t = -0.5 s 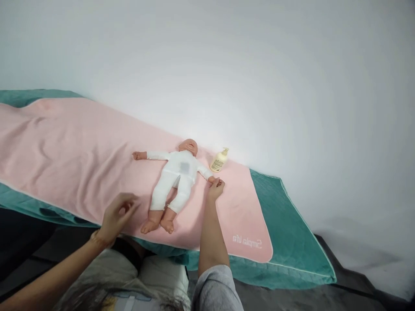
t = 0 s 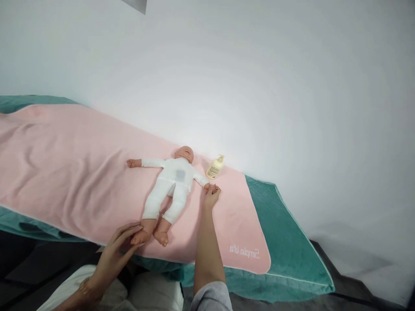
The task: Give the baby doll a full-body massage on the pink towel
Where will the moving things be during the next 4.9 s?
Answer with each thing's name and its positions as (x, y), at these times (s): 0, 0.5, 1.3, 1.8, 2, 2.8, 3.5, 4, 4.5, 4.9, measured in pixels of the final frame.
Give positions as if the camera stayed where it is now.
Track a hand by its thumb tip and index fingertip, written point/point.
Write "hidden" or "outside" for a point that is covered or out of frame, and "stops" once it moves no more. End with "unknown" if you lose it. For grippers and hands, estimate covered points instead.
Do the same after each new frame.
baby doll in white outfit: (174, 181) (176, 181) (179, 173) (176, 179) (176, 180) (175, 177) (176, 178) (175, 180) (175, 181) (175, 176)
left hand: (137, 240)/(141, 228) (138, 222)/(142, 205) (168, 172)/(169, 166) (142, 230)/(150, 219) (137, 238)/(147, 227) (155, 194)/(157, 186) (157, 195)/(159, 187) (132, 235)/(144, 224) unknown
right hand: (213, 185)/(214, 185) (214, 182)/(216, 180) (185, 180)/(184, 173) (219, 181)/(215, 184) (219, 181)/(215, 186) (199, 177)/(202, 170) (202, 177)/(207, 173) (217, 182)/(217, 185) (215, 179)/(216, 180) (186, 180)/(185, 173)

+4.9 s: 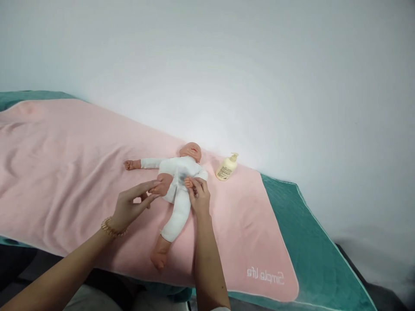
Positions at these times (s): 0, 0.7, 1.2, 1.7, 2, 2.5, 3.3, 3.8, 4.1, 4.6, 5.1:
left hand: (156, 194)/(157, 183) (149, 219)/(157, 211) (136, 259)/(149, 252) (137, 228)/(144, 217) (163, 194)/(165, 184) (165, 194)/(167, 183) (133, 254)/(143, 246) (149, 219)/(154, 206) (166, 199)/(169, 187) (149, 228)/(158, 216) (129, 262)/(143, 252)
right hand: (192, 186)/(190, 178) (224, 183)/(226, 183) (230, 187)/(227, 191) (212, 183)/(216, 179) (192, 189)/(191, 180) (203, 185)/(207, 178) (228, 186)/(229, 186) (194, 188)/(189, 181) (188, 190)/(181, 184) (215, 184)/(221, 179) (229, 188)/(228, 190)

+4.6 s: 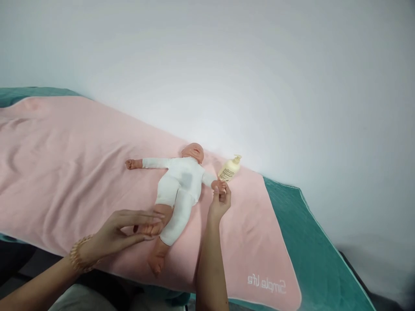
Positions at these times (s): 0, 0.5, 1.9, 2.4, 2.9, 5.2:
left hand: (149, 231)/(158, 218) (127, 265)/(142, 255) (153, 221)/(160, 208) (132, 261)/(144, 257) unknown
right hand: (217, 187)/(223, 181) (232, 191)/(230, 193) (217, 187)/(223, 181) unknown

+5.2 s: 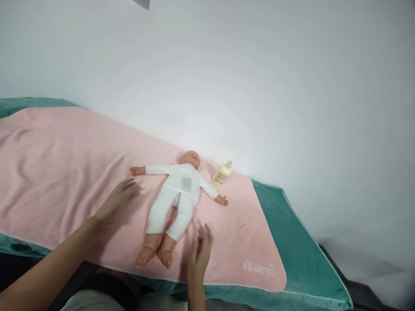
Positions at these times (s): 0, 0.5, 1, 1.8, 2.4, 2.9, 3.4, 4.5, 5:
right hand: (197, 238)/(200, 225) (160, 261)/(172, 242) (186, 248)/(188, 232) (197, 214)/(202, 197) (176, 263)/(181, 246) (186, 244)/(190, 227) (193, 205)/(195, 192) (178, 262)/(182, 246) (191, 245)/(195, 228)

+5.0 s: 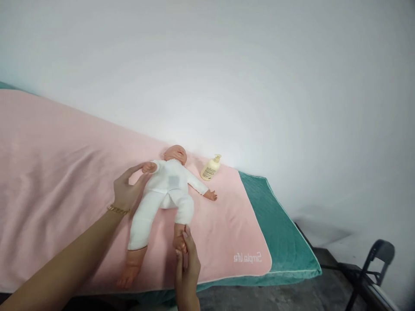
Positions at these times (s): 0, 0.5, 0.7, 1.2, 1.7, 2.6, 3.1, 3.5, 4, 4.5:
left hand: (147, 172)/(145, 164) (166, 195)/(171, 190) (164, 192)/(169, 184) unknown
right hand: (181, 250)/(185, 231) (185, 206)/(188, 191) (186, 210)/(188, 195) (174, 258)/(177, 240) (171, 262)/(175, 245) (181, 211)/(181, 199) (181, 255)/(182, 237) (174, 268)/(176, 250) (188, 235)/(188, 219) (187, 204)/(189, 191)

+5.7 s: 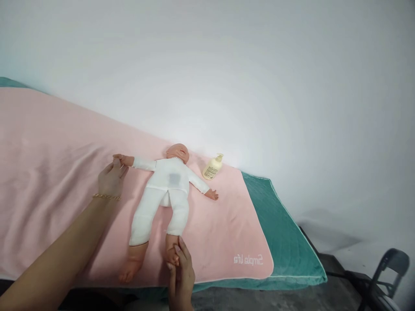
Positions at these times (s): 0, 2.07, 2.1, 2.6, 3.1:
right hand: (173, 262)/(176, 245) (170, 267)/(172, 249) (171, 266)/(173, 248) (186, 222)/(187, 207) (185, 212)/(186, 198)

